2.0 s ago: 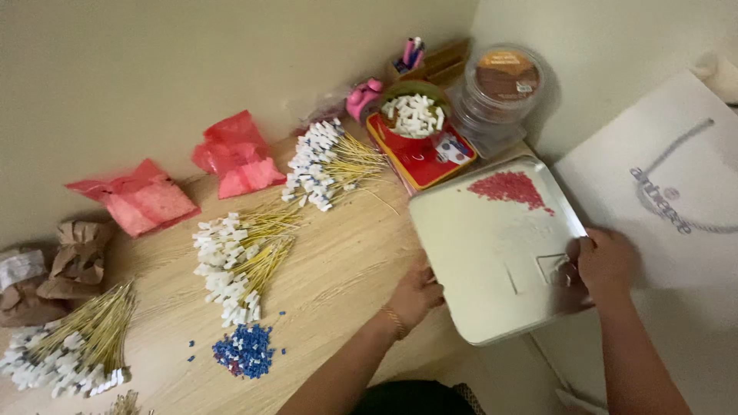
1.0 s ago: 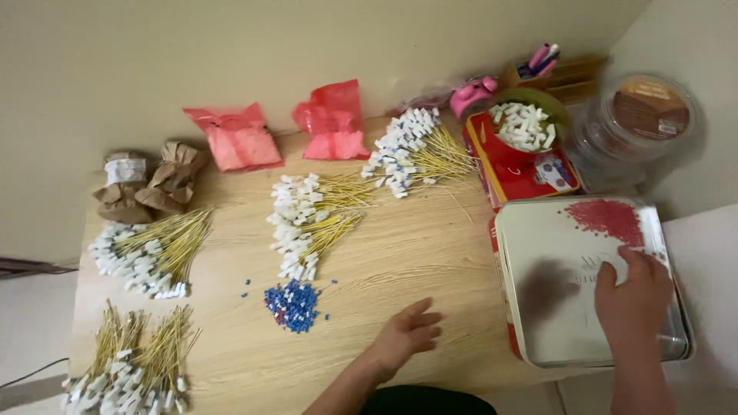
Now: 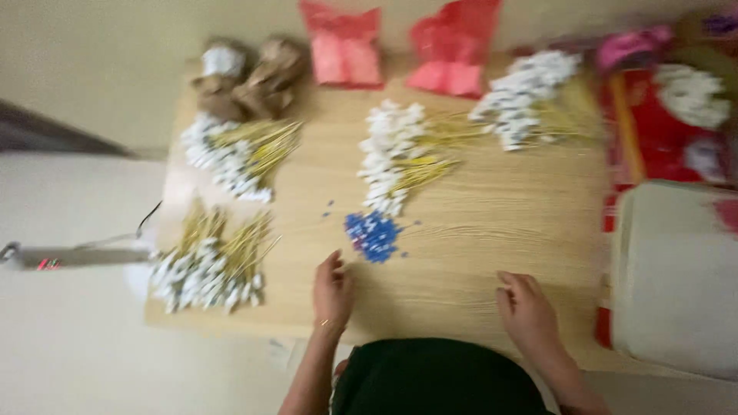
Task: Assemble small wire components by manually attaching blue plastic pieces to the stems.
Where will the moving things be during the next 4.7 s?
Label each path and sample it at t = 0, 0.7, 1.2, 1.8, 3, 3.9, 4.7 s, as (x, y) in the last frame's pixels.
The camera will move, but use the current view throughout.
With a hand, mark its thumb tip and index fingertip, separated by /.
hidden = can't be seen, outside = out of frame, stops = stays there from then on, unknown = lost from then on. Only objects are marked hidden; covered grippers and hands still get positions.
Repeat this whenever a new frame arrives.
pile of small blue plastic pieces: (372, 235) (388, 240) (385, 238) (378, 237) (467, 234) (474, 210) (474, 226)
left hand: (347, 277)/(339, 253) (362, 219)/(355, 201) (391, 239)/(375, 204) (384, 247)/(366, 216) (471, 250)/(467, 221) (484, 270)/(475, 225) (401, 196)/(394, 193)
right hand: (500, 292)/(502, 276) (408, 241)/(410, 221) (392, 276)/(401, 228) (389, 223)/(390, 198) (491, 284)/(494, 258) (473, 258)/(468, 235) (443, 215)/(447, 215)

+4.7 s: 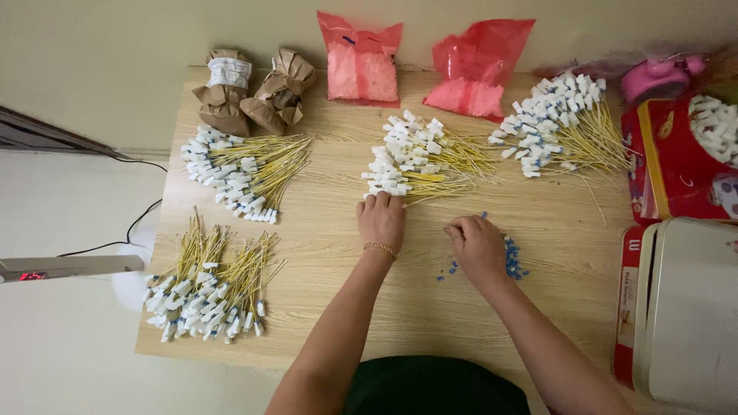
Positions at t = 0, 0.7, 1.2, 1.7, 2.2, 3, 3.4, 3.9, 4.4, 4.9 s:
yellow wire with white connector: (413, 201) (435, 235) (423, 240) (432, 248) (431, 249) (434, 252) (365, 260) (384, 263) (366, 274) (349, 284)
yellow wire with white connector: hidden hidden hidden hidden hidden hidden hidden hidden (412, 195) (432, 229)
left hand: (405, 209)/(398, 205) (418, 264)/(414, 250) (410, 266)/(408, 248) (427, 285)/(418, 259) (416, 276)/(420, 260) (410, 272)/(415, 258) (345, 278)/(348, 273) (361, 267)/(362, 262) (405, 203)/(405, 200) (421, 260)/(411, 241)
right hand: (447, 229)/(452, 228) (423, 259)/(426, 251) (424, 263)/(428, 256) (427, 266)/(430, 259) (429, 265)/(425, 256) (418, 287)/(407, 271) (447, 276)/(446, 269) (442, 279)/(443, 275) (447, 279)/(448, 270) (433, 259)/(435, 251)

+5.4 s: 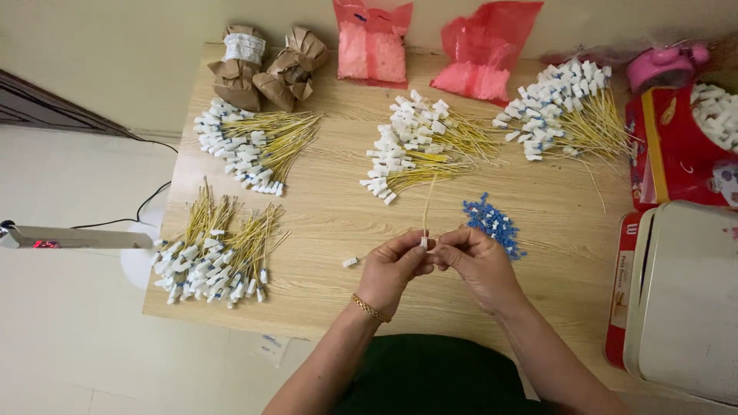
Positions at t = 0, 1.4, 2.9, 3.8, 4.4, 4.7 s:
yellow wire with white connector: (426, 219) (440, 228) (392, 232) hidden hidden hidden
yellow wire with white connector: hidden hidden hidden (402, 204) (439, 223) (433, 232)
left hand: (420, 250)/(422, 234) (430, 258)/(425, 244) (369, 242)/(370, 235) (392, 222)/(386, 211) (430, 255)/(420, 236) (432, 256)/(425, 240)
right hand: (437, 249)/(441, 240) (434, 254)/(427, 243) (452, 252)/(454, 248) (448, 245)/(446, 236) (427, 245)/(426, 239) (433, 246)/(432, 242)

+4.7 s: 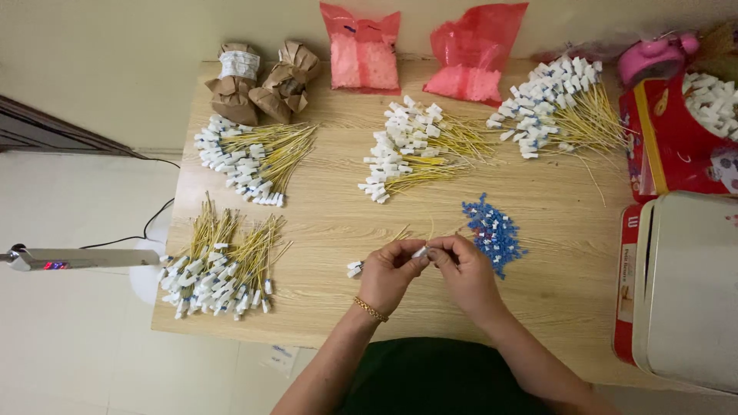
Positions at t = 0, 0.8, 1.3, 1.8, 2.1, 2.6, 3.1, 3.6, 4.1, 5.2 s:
yellow wire with white connector: (429, 237) (416, 248) (379, 249) hidden hidden hidden hidden hidden hidden hidden
yellow wire with white connector: hidden hidden hidden (402, 193) (405, 196) (429, 225) (432, 222) (439, 226) (433, 224) (383, 241)
left hand: (429, 262)/(423, 246) (417, 255)/(415, 244) (363, 264)/(362, 255) (389, 210)/(388, 201) (393, 212)/(387, 204) (417, 250)/(414, 242) (420, 251)/(421, 243) (431, 259)/(429, 245) (426, 257)/(427, 246) (358, 249)/(359, 240)
right hand: (429, 252)/(428, 248) (426, 259)/(415, 244) (457, 248)/(458, 241) (457, 251)/(465, 254) (451, 260)/(449, 257) (428, 246)/(429, 239) (431, 244)/(429, 238) (432, 248)/(435, 244) (420, 254)/(420, 246) (464, 250)/(469, 244)

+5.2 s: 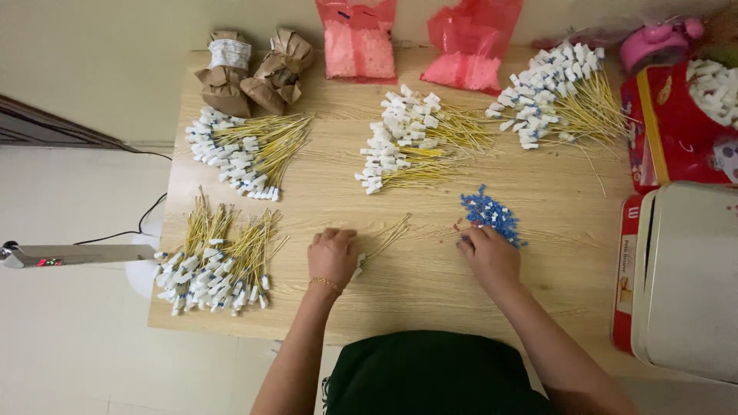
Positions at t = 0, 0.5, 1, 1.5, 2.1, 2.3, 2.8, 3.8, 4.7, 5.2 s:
pile of small blue plastic pieces: (490, 216) (490, 216) (491, 213) (495, 231) (476, 231) stops
yellow wire with white connector: hidden hidden (396, 182) (384, 203) (414, 218) (426, 217) (425, 219) (376, 237) hidden hidden
yellow wire with white connector: hidden hidden hidden hidden hidden hidden hidden hidden (407, 220) (431, 212)
left hand: (354, 245)/(355, 236) (370, 209)/(367, 195) (383, 195)/(382, 184) (376, 220)/(373, 211) (402, 247)/(399, 232) (412, 250)/(408, 233) (415, 248)/(411, 233) (353, 243)/(353, 235) (394, 224)/(394, 220) (413, 242)/(410, 228)
right hand: (461, 245)/(465, 239) (418, 287)/(426, 246) (473, 247)/(479, 222) (457, 200)/(465, 190) (429, 234)/(428, 226) (419, 240)/(420, 232) (412, 241)/(413, 232) (459, 220)/(465, 213) (431, 226)/(432, 219) (426, 232)/(423, 225)

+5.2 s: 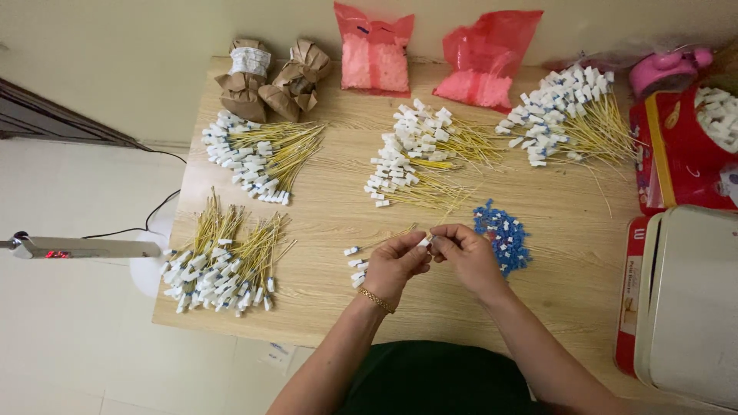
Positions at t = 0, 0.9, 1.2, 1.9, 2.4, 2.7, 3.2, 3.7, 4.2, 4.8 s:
yellow wire with white connector: (441, 221) (429, 219) (425, 219) (437, 226) (432, 226) (379, 233) (379, 245) hidden hidden hidden
yellow wire with white connector: hidden hidden hidden hidden hidden hidden hidden (398, 200) (408, 212) (425, 220)
left hand: (422, 249)/(420, 236) (420, 250)/(416, 241) (421, 250)/(415, 239) (431, 255)/(428, 242) (421, 253)/(419, 240) (364, 245)/(366, 238) (362, 247)/(361, 243) (380, 205)/(381, 199) (387, 224)/(387, 216) (421, 245)/(416, 233)
right hand: (436, 240)/(432, 233) (440, 243)/(436, 236) (440, 242)/(439, 234) (433, 246)/(429, 240) (428, 255)/(417, 240) (484, 210)/(486, 207) (490, 202)/(496, 203) (506, 224)/(515, 220) (454, 242)/(454, 234) (423, 234)/(421, 226)

